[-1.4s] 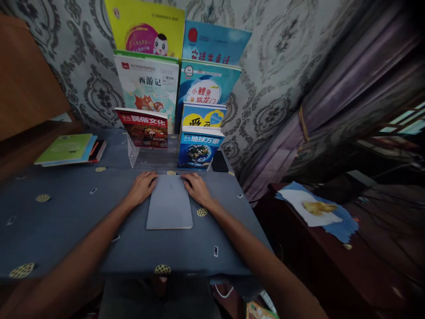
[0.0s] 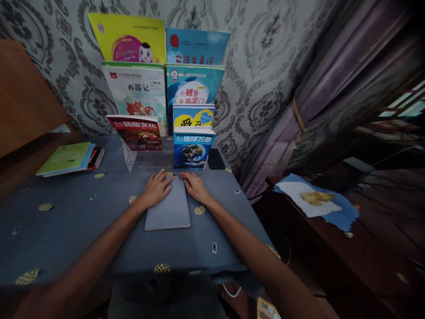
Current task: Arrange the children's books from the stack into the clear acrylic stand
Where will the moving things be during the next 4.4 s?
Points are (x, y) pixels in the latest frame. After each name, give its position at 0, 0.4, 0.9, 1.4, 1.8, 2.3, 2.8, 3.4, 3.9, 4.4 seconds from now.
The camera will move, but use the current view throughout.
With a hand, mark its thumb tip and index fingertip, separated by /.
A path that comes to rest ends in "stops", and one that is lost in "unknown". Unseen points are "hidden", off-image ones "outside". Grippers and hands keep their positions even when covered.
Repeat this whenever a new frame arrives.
left hand: (170, 186)/(173, 178) (172, 187)/(175, 179) (177, 226)/(188, 221) (174, 224)/(183, 222) (156, 194)/(159, 186) (153, 189)/(153, 177) (157, 189)/(160, 185) (155, 188)/(160, 182) (154, 186)/(159, 181) (153, 192)/(157, 183)
right hand: (185, 181)/(177, 175) (185, 181)/(177, 175) (184, 182)/(177, 176) (179, 187)/(176, 180) (176, 192)/(174, 184) (169, 199)/(170, 186) (168, 195)/(170, 182) (173, 185)/(173, 171) (169, 195)/(170, 178) (167, 198)/(166, 184)

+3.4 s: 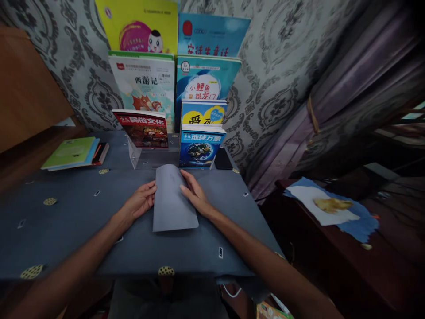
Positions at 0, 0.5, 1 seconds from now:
right hand: (179, 186)/(179, 170) (174, 195)/(176, 178) (172, 198)/(171, 183)

